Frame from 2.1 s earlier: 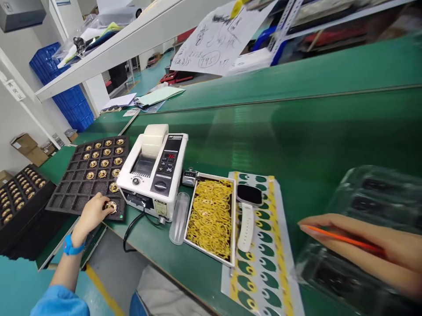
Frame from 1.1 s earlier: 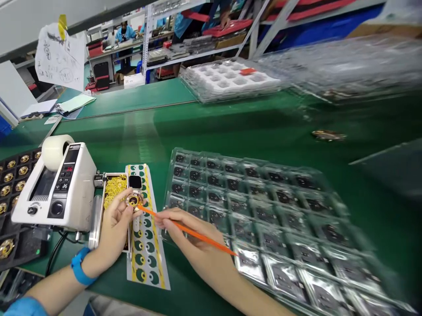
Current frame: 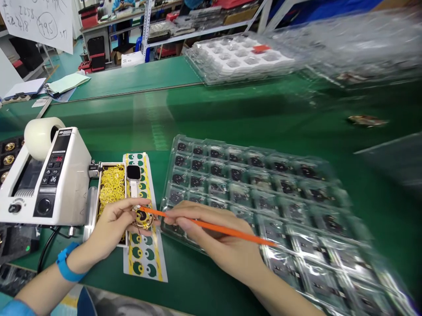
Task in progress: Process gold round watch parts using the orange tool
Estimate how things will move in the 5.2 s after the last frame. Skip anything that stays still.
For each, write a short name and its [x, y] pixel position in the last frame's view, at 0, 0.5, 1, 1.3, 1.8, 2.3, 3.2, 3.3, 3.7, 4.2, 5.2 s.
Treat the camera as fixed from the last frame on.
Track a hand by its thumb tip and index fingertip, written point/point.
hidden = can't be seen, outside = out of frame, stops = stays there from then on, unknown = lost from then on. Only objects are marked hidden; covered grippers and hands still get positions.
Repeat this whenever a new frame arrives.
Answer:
orange pry stick: [208, 226] [206, 203] [239, 242] [175, 234] [178, 221] [136, 230] [230, 206] [295, 170] [300, 160] [189, 197] [179, 210]
gold round watch case: [144, 216] [144, 223] [137, 220] [145, 214] [149, 215] [106, 180] [111, 187] [111, 186] [116, 188] [136, 204] [146, 209]
small black watch module: hidden hidden hidden hidden hidden hidden hidden hidden hidden [151, 197] [145, 210]
left hand: [143, 214]/[152, 202] [155, 225]/[159, 211] [147, 218]/[145, 210] [150, 224]/[154, 201] [148, 225]/[157, 200] [110, 186]/[104, 166] [113, 188]/[107, 170] [114, 189]/[109, 171] [122, 193]/[118, 175] [141, 213]/[142, 190] [147, 222]/[154, 198]
right hand: [176, 215]/[163, 223] [194, 198]/[179, 204] [202, 220]/[178, 225] [158, 214]/[153, 216] [161, 216]/[161, 226] [134, 227]/[127, 234] [232, 204]/[214, 194] [279, 177]/[265, 175] [271, 158]/[284, 163] [160, 195]/[158, 204] [156, 205]/[154, 215]

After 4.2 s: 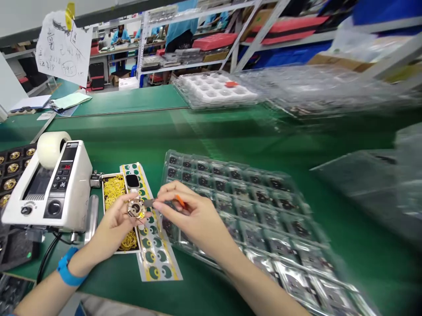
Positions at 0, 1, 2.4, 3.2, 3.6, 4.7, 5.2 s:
orange pry stick: [181, 202] [173, 214] [174, 235] [169, 234] [178, 227] stops
gold round watch case: [136, 209] [145, 214] [138, 217] [138, 220] [136, 219] [138, 218] [143, 224]
small black watch module: [149, 203] [144, 215] hidden hidden hidden hidden hidden
left hand: [141, 216]/[141, 196] [146, 227]/[151, 204] [152, 219]/[143, 215] [141, 224]/[143, 215] [146, 215]/[136, 216] [138, 220]/[150, 208] [35, 246]/[65, 245]
right hand: [157, 200]/[155, 209] [153, 210]/[152, 220] [153, 218]/[146, 217] [151, 219]/[144, 217] [157, 210]/[153, 215] [147, 214]/[150, 237] unknown

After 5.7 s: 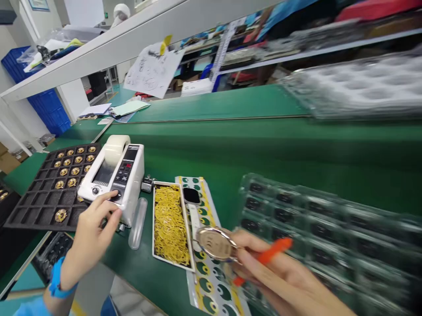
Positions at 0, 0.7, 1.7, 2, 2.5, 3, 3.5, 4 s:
orange pry stick: [264, 259] [252, 244] [255, 238] [247, 242] [220, 255] [238, 193] [249, 162] [318, 230]
gold round watch case: [216, 243] [214, 236] [216, 231] [217, 242] [195, 242] [206, 185] [220, 160] [220, 160]
left hand: [115, 212]/[119, 225] [212, 231]/[196, 247] [185, 212]/[173, 222] [214, 240]/[229, 239] [236, 285]/[229, 251] [106, 239]/[114, 238] [64, 214]/[64, 212] unknown
right hand: [230, 243]/[221, 255] [237, 230]/[235, 254] [237, 230]/[238, 257] [235, 236]/[227, 255] [213, 240]/[191, 232] [206, 178]/[213, 193] [243, 163]/[240, 171] [294, 214]/[274, 231]

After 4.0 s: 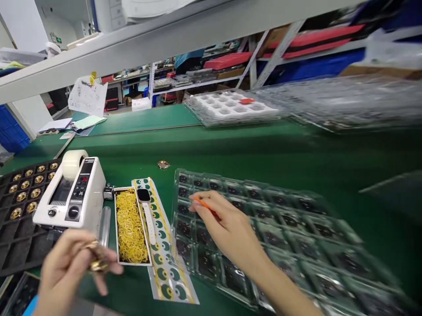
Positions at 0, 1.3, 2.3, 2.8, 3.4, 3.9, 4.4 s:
orange pry stick: [208, 208] [192, 258] [205, 242] [179, 260] [178, 243] [191, 254] [222, 229]
gold round watch case: hidden [142, 215] [144, 225] [149, 232] [158, 233] [134, 207] [125, 205]
right hand: [195, 200]/[191, 215] [176, 249]/[159, 243] [186, 232]/[172, 226] [174, 238]/[164, 237] [168, 228]/[162, 232] [164, 239]/[163, 250] [216, 213]/[203, 215]

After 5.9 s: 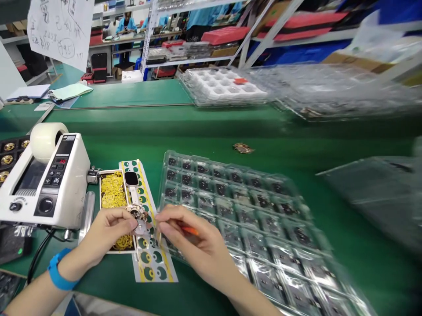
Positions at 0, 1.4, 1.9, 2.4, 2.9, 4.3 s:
orange pry stick: [189, 230] [180, 217] [175, 219] [164, 219] [177, 269] [166, 239]
gold round watch case: [136, 216] [145, 220] [144, 219] [141, 222] [137, 220] [134, 221]
small black watch module: [156, 225] [146, 220] [145, 220] [140, 222] hidden hidden
left hand: [145, 220]/[137, 234] [145, 232]/[150, 207] [149, 230]/[150, 211] [148, 222]/[145, 214] [144, 223]/[131, 219] [143, 224]/[141, 217]
right hand: [157, 221]/[153, 227] [154, 217]/[153, 226] [152, 215]/[152, 225] [149, 216]/[151, 225] [155, 229]/[155, 232] [150, 220]/[146, 223]

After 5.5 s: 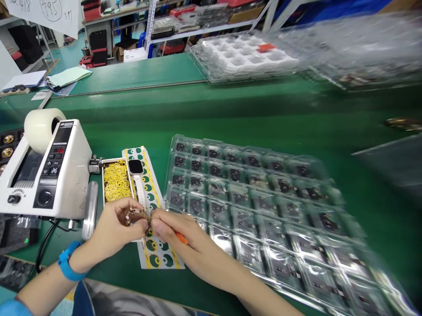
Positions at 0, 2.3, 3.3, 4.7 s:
orange pry stick: [181, 237] [179, 214] [174, 213] [174, 219]
gold round watch case: [134, 217] [146, 210] [151, 217] [144, 225]
left hand: [151, 224]/[142, 216] [25, 221]/[35, 239] [148, 217]/[133, 230] [161, 236]/[165, 217]
right hand: [153, 216]/[166, 240] [155, 219]/[153, 220] [162, 219]/[164, 231] [160, 229]/[150, 230]

